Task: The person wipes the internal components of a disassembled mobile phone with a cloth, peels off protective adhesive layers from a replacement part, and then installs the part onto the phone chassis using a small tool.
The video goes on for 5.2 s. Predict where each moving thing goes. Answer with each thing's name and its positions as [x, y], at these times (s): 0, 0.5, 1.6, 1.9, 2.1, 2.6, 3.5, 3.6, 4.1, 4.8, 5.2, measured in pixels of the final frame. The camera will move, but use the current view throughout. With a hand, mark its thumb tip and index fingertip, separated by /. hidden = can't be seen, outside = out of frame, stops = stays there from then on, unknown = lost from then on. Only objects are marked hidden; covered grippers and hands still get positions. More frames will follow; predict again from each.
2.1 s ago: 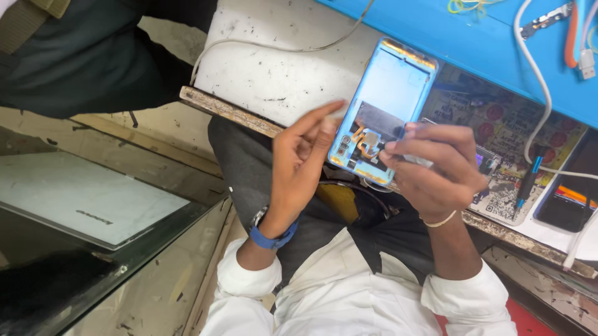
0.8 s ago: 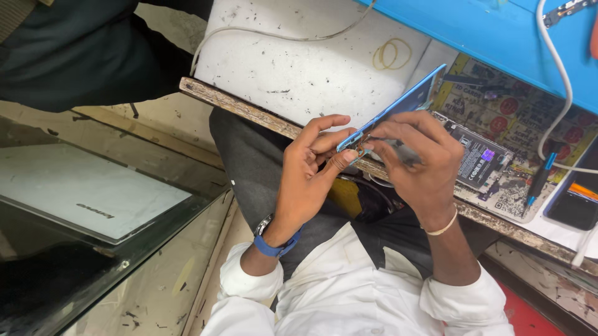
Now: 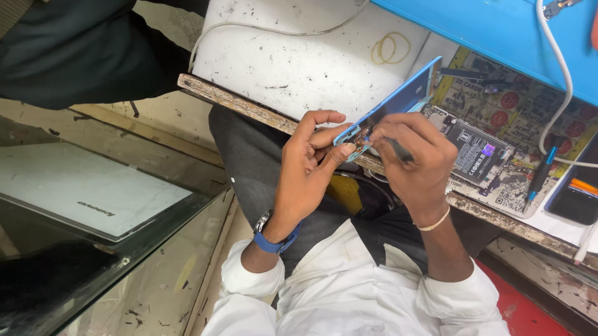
blue phone back cover: [390, 106] [388, 105] [379, 104] [373, 99] [378, 101] [366, 94] stops
brown bottle with blue label: hidden hidden hidden hidden hidden hidden [408, 104] [403, 101] [404, 88] [390, 86] [393, 89]
stained white cloth: [400, 151] [404, 150] [408, 153] [414, 156] stops
orange flex cable part: [358, 140] [360, 138] [354, 130] [349, 120] [344, 108] stops
left hand: [353, 146]/[344, 118] [354, 145]/[350, 123] [337, 131]/[337, 113] [328, 126]/[316, 107] [328, 118]/[309, 93] [346, 141]/[320, 93] [336, 138]/[337, 125] [338, 141]/[335, 125] stops
right hand: [370, 136]/[377, 130] [369, 139]/[377, 130] [394, 135]/[396, 132] [412, 102]/[420, 105] unknown

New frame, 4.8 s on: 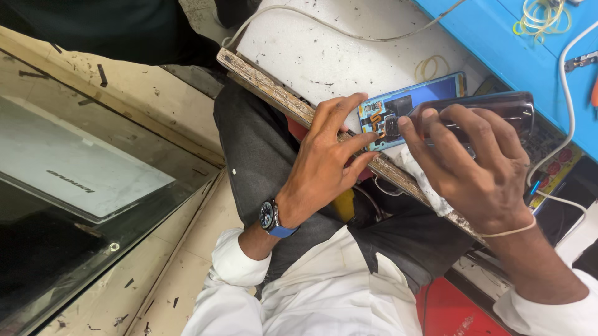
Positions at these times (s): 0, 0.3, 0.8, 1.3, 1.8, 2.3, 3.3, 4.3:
blue phone back cover: [412, 109] [412, 113] [415, 111] [420, 120] [407, 111] [411, 114] [401, 106] [401, 106]
brown bottle with blue label: [472, 118] [468, 120] [514, 67] outside outside outside outside hidden
stained white cloth: [425, 179] [425, 179] [425, 179] [425, 179] [425, 179] [425, 179] [383, 147] [348, 63]
flat metal blade tool: [480, 114] [480, 114] [480, 114] [480, 114] [480, 114] [480, 114] [480, 114] [460, 105]
left hand: [373, 157]/[375, 138] [374, 159]/[375, 139] [374, 160]/[374, 140] [382, 163]/[378, 109] [398, 162]/[386, 97] [402, 168]/[399, 108] [384, 151]/[397, 151] [359, 156]/[364, 126]
right hand: [425, 136]/[404, 118] [429, 131]/[420, 119] [452, 22]/outside unknown

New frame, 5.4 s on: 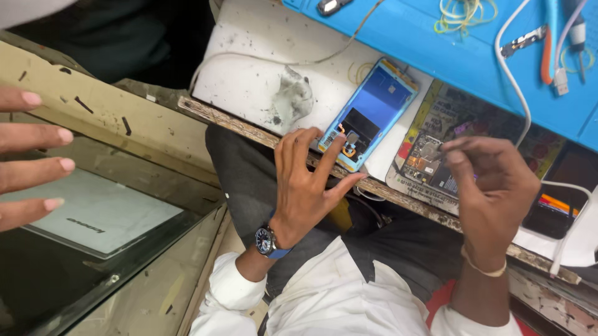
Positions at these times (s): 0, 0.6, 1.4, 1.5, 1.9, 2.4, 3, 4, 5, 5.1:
blue phone back cover: [369, 115] [373, 107] [384, 107] [384, 107] [387, 111] [408, 127] [392, 125] [404, 129] [404, 123] [405, 122]
flat metal blade tool: [447, 152] [407, 159] [397, 153] [394, 153] [419, 142] hidden hidden [391, 133] [375, 123] [376, 124]
orange flex cable part: [349, 142] [349, 142] [349, 142] [349, 142] hidden hidden hidden [365, 130] [360, 125] [362, 125]
left hand: [360, 174]/[340, 134] [359, 166]/[341, 138] [362, 167]/[352, 144] [362, 166]/[352, 141] [355, 156]/[350, 111] [332, 122]/[349, 105] [358, 140]/[351, 125] [342, 133]/[352, 126] [350, 130]/[346, 116] [353, 129]/[347, 111]
right hand: [452, 151]/[455, 144] [407, 161]/[423, 137] [391, 162]/[386, 139] [391, 161]/[387, 140] [415, 147]/[418, 138] [421, 133]/[417, 126] [411, 130]/[412, 131] [402, 130]/[396, 121] [388, 121]/[375, 117] [391, 121]/[379, 117]

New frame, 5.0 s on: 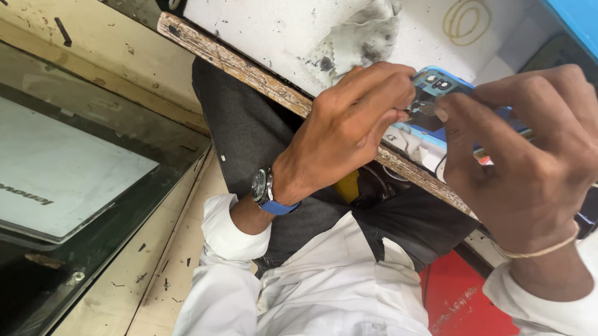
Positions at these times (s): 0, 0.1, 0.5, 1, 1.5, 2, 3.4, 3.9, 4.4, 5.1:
flat metal blade tool: [428, 105] [429, 106] [437, 106] [427, 99] [427, 100] [428, 99] [442, 98] [445, 94] [449, 114] [447, 136]
orange flex cable part: [418, 109] [419, 110] [416, 108] [413, 107] [415, 108] [415, 108] [426, 104] [431, 103] [429, 108] [426, 115]
left hand: [401, 112]/[406, 95] [406, 114]/[411, 89] [400, 107]/[409, 91] [399, 126]/[421, 82] [391, 126]/[430, 49] [391, 126]/[433, 45] [393, 120]/[436, 45] [393, 123]/[441, 53] [396, 121]/[426, 110] [402, 139]/[399, 129]
right hand: [464, 114]/[453, 106] [468, 115]/[456, 107] [462, 120]/[451, 102] [470, 126]/[450, 101] [467, 118]/[448, 103] [471, 111]/[454, 93] [485, 122]/[466, 105] [488, 125]/[469, 105] [479, 131]/[467, 116] [466, 135]/[452, 126]

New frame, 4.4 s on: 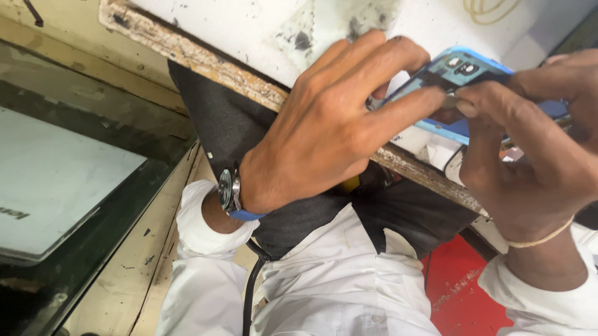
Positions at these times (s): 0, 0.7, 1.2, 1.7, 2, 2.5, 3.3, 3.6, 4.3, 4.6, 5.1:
blue phone back cover: [477, 96] [465, 120] [466, 118] [463, 114] [466, 110] [471, 110] [472, 96] [461, 98] [430, 95] stops
flat metal blade tool: [452, 95] [450, 123] [453, 121] [443, 115] [448, 111] [443, 116] [536, 133] [500, 109] [481, 121] stops
orange flex cable part: [430, 91] [426, 100] [427, 99] hidden hidden hidden [437, 156] [481, 186] [560, 240] hidden hidden
left hand: [391, 109]/[427, 96] [398, 129]/[395, 118] [406, 117]/[395, 115] [401, 120]/[394, 109] [398, 116]/[384, 111] [391, 120]/[382, 112] [424, 146]/[430, 132] [450, 167]/[457, 159] [558, 239]/[545, 226] [576, 222]/[563, 211] [480, 215]/[488, 207]
right hand: [488, 117]/[474, 100] [472, 120]/[456, 111] [471, 121]/[452, 115] [472, 114]/[452, 104] [482, 110]/[461, 99] [484, 108]/[462, 94] [574, 161]/[584, 150] [574, 157]/outside [573, 269]/[587, 265] [568, 271]/[581, 263] [569, 257]/[585, 256]

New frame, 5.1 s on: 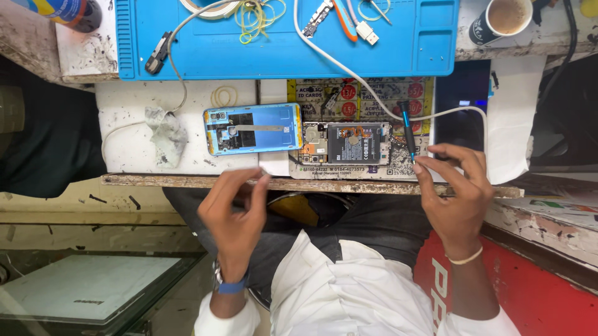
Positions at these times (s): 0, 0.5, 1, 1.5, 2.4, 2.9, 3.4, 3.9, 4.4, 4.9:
flat metal blade tool: [258, 128] [258, 128] [248, 133] [246, 132] [251, 136] [244, 140] [243, 141] [241, 147] [237, 141] [245, 142]
left hand: [264, 178]/[257, 171] [211, 233]/[199, 228] [205, 219]/[200, 230] stops
right hand: [418, 165]/[418, 158] [397, 149]/[397, 147] [276, 142]/[273, 137] [261, 143]/[261, 134] [256, 149]/[260, 141] [251, 153]/[256, 145] [249, 151]/[251, 146] [246, 158]/[249, 152] [241, 148]/[237, 140] [252, 152]/[251, 144]

